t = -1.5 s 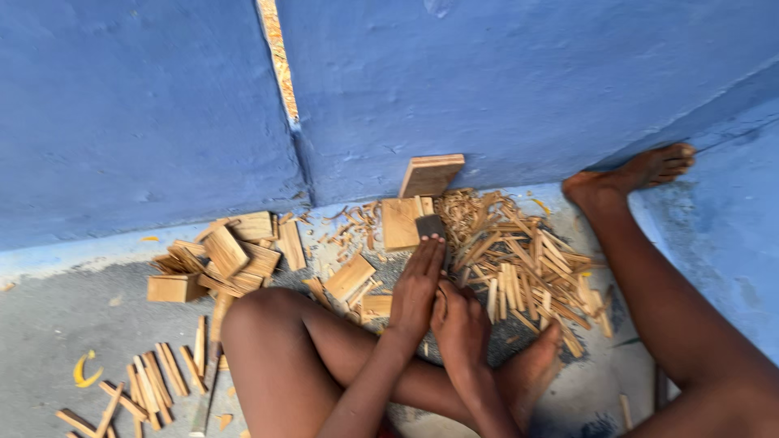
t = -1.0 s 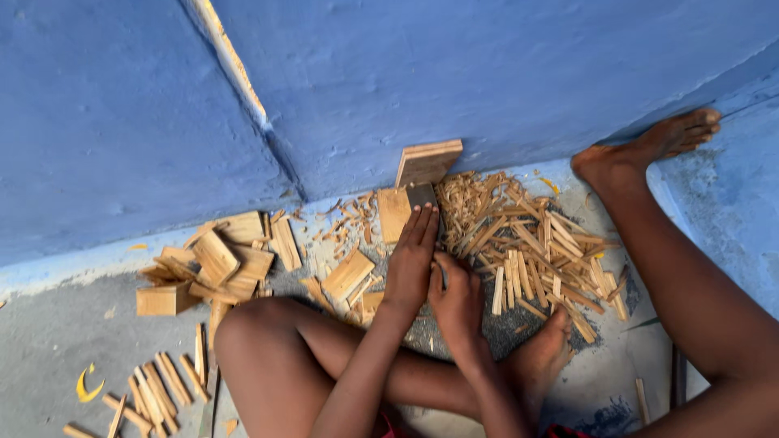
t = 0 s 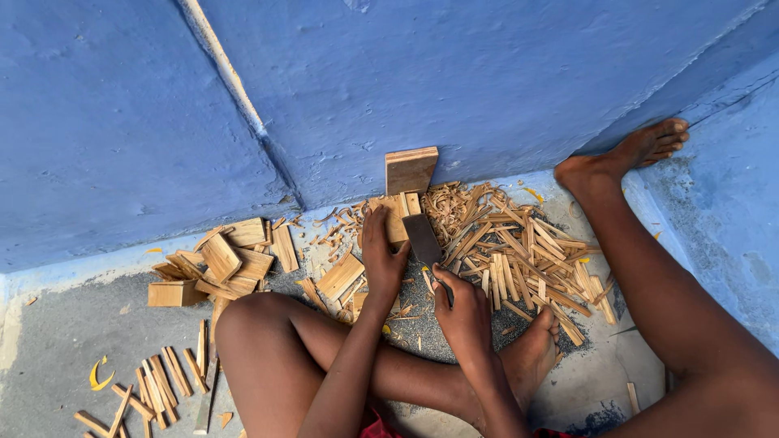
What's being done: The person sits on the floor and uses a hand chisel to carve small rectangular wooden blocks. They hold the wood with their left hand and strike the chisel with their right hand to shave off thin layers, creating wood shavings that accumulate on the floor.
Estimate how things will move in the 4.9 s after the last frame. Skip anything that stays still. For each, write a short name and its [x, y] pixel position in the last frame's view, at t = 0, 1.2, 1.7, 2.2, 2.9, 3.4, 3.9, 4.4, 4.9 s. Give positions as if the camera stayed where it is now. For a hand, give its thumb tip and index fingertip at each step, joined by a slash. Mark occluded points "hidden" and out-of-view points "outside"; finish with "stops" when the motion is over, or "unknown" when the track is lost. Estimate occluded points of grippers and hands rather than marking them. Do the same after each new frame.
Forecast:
wide-bladed hand chisel: [432, 264] [429, 262] [429, 252] [430, 264] [433, 242] [428, 249] [423, 267] [423, 260] [427, 242]
left hand: [409, 242]/[385, 210] [420, 279]/[426, 244] [422, 265]/[423, 231] [420, 269]/[425, 237] [414, 257]/[427, 216] [418, 275]/[427, 236] [417, 284]/[424, 244] [423, 277]/[426, 238] [417, 265]/[426, 221]
right hand: [437, 284]/[436, 265] [428, 300]/[430, 278] [424, 290]/[423, 274] [429, 301]/[437, 268] [432, 270]/[435, 256] [430, 279]/[434, 261] [427, 294]/[430, 278] [425, 293]/[424, 282] [427, 272]/[430, 262]

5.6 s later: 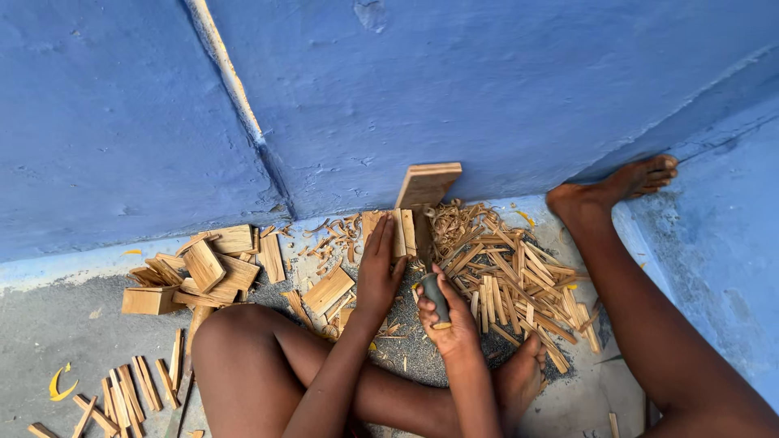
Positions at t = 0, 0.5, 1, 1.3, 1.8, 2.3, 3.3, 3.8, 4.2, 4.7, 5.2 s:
wide-bladed hand chisel: [428, 266] [446, 270] [447, 244] [449, 248] [437, 248] [456, 259] [439, 279] [435, 282] [430, 290] stops
thin wooden stick: [400, 231] [400, 229] [407, 228] [408, 231] [416, 217] [392, 229] [384, 231] [405, 223] stops
thick rectangular plywood board: [427, 185] [427, 185] [427, 185] [427, 185] [408, 188] stops
left hand: [407, 258]/[390, 217] [407, 257]/[398, 238] [399, 252]/[393, 242] [398, 250]/[387, 241] [398, 232]/[393, 230] [387, 248]/[375, 243] [399, 260]/[391, 262] [407, 255]/[390, 222] [407, 258]/[385, 219] [404, 255]/[382, 222] [404, 255]/[394, 250]
right hand: [443, 276]/[431, 262] [444, 294]/[448, 274] [443, 269]/[449, 254] [446, 268]/[453, 254] [435, 274]/[439, 258] [453, 281]/[457, 266] [440, 304]/[442, 286] [437, 307]/[439, 288] [434, 312]/[431, 287] [426, 320]/[429, 292] [431, 320]/[435, 297]

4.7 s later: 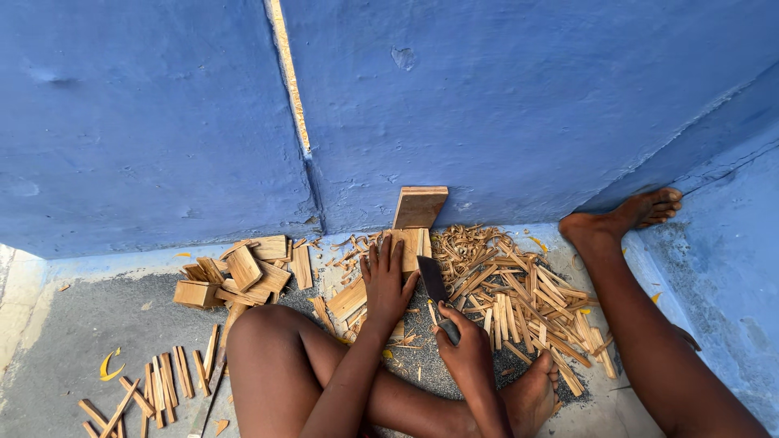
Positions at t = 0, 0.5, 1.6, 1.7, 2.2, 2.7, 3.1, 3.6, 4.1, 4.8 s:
wide-bladed hand chisel: [438, 299] [440, 299] [430, 297] [431, 299] [431, 297] [427, 282] [429, 294] [430, 282] [431, 289] [428, 275]
left hand: [417, 272]/[399, 241] [418, 271]/[409, 266] [412, 275]/[406, 271] [413, 274]/[406, 271] [413, 277]/[408, 272] [412, 273]/[406, 272] [413, 275]/[406, 273] [415, 273]/[409, 271] [415, 292]/[429, 263] [415, 285]/[426, 248]
right hand: [436, 331]/[440, 305] [441, 331]/[445, 311] [433, 326]/[436, 305] [433, 325]/[436, 306] [430, 325]/[433, 306] [425, 305]/[429, 290] [432, 323]/[434, 305] [430, 307]/[433, 291] [431, 317]/[433, 299] [428, 300]/[430, 284]

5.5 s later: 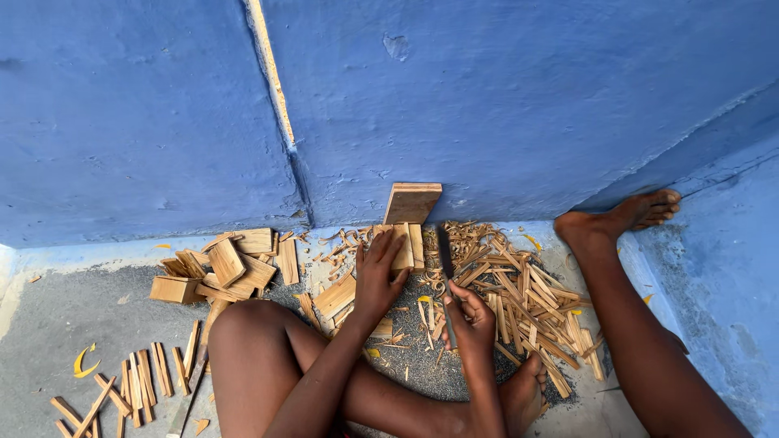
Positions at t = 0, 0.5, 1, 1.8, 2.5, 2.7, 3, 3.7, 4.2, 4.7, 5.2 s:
wide-bladed hand chisel: [448, 283] [434, 287] [436, 296] [421, 299] [420, 301] [421, 300] [421, 296] [419, 289] [421, 273] [421, 271] [461, 283]
left hand: [409, 270]/[401, 236] [409, 270]/[403, 249] [409, 269]/[396, 233] [403, 267]/[396, 234] [406, 267]/[396, 235] [402, 273]/[397, 239] [416, 302]/[420, 267] [417, 294]/[420, 253] [416, 281]/[418, 239] [399, 288]/[412, 245] [405, 271]/[391, 246]
right hand: [446, 299]/[447, 283] [435, 312]/[440, 293] [439, 320]/[445, 300] [424, 331]/[431, 305] [420, 329]/[426, 305] [420, 328]/[427, 307] [412, 326]/[419, 306] [415, 318]/[419, 300] [416, 300]/[420, 285] [416, 294]/[423, 277] [442, 306]/[453, 280]

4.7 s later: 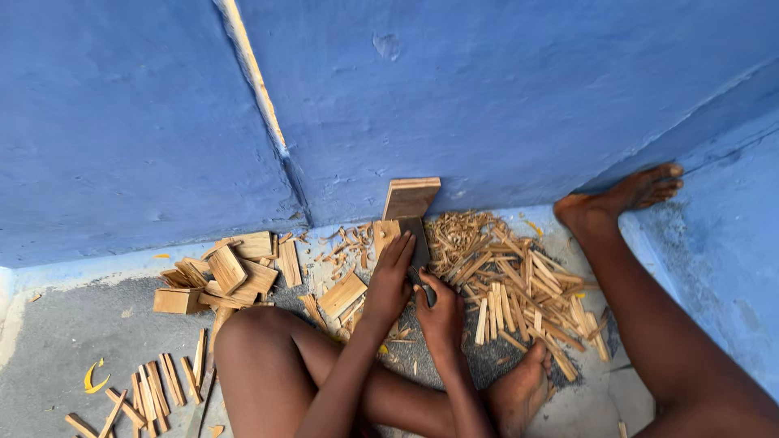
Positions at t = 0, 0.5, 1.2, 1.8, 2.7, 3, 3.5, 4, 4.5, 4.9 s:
wide-bladed hand chisel: [421, 263] [462, 274] [441, 277] [448, 275] [428, 295] [413, 293] [418, 293] stops
left hand: [400, 281]/[411, 237] [406, 263]/[390, 239] [420, 256]/[403, 226] [419, 253]/[408, 219] [406, 261]/[382, 221] [395, 256]/[379, 224] [386, 262]/[381, 253] [395, 262]/[388, 254] [399, 260]/[391, 247] [402, 259]/[379, 226]
right hand: [418, 287]/[424, 269] [445, 297]/[454, 271] [441, 311]/[448, 281] [447, 311]/[450, 283] [430, 323]/[433, 306] [415, 322]/[417, 303] [422, 322]/[423, 304] stops

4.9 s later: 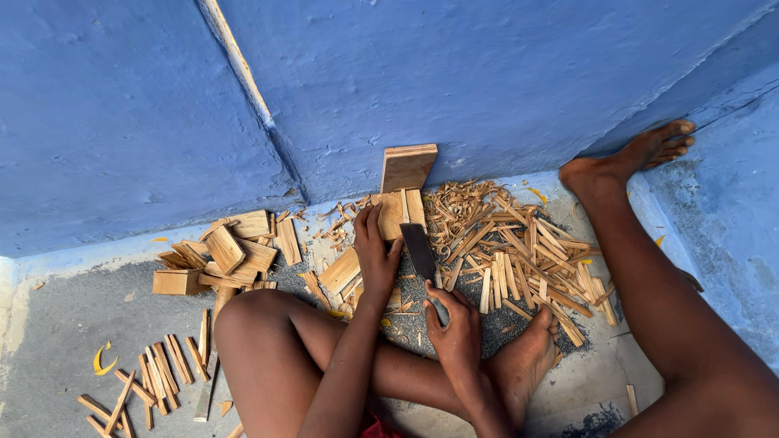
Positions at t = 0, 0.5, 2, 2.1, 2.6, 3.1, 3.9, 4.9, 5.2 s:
wide-bladed hand chisel: [426, 274] [423, 264] [474, 252] [473, 251] [457, 252] [453, 251] [457, 249] [425, 265] [423, 264]
left hand: [404, 240]/[379, 205] [403, 238]/[377, 207] [413, 243]/[396, 211] [410, 236]/[395, 213] [401, 219]/[391, 215] [411, 230]/[399, 227] [388, 219]/[412, 199] [395, 240]/[386, 242] [397, 238]/[386, 229]
right hand: [428, 303]/[429, 284] [426, 294]/[428, 278] [474, 269]/[476, 253] [474, 270]/[475, 254] [453, 276]/[456, 258] [449, 277]/[452, 258] [455, 276]/[456, 257] [425, 290]/[431, 269] [425, 291]/[430, 271]

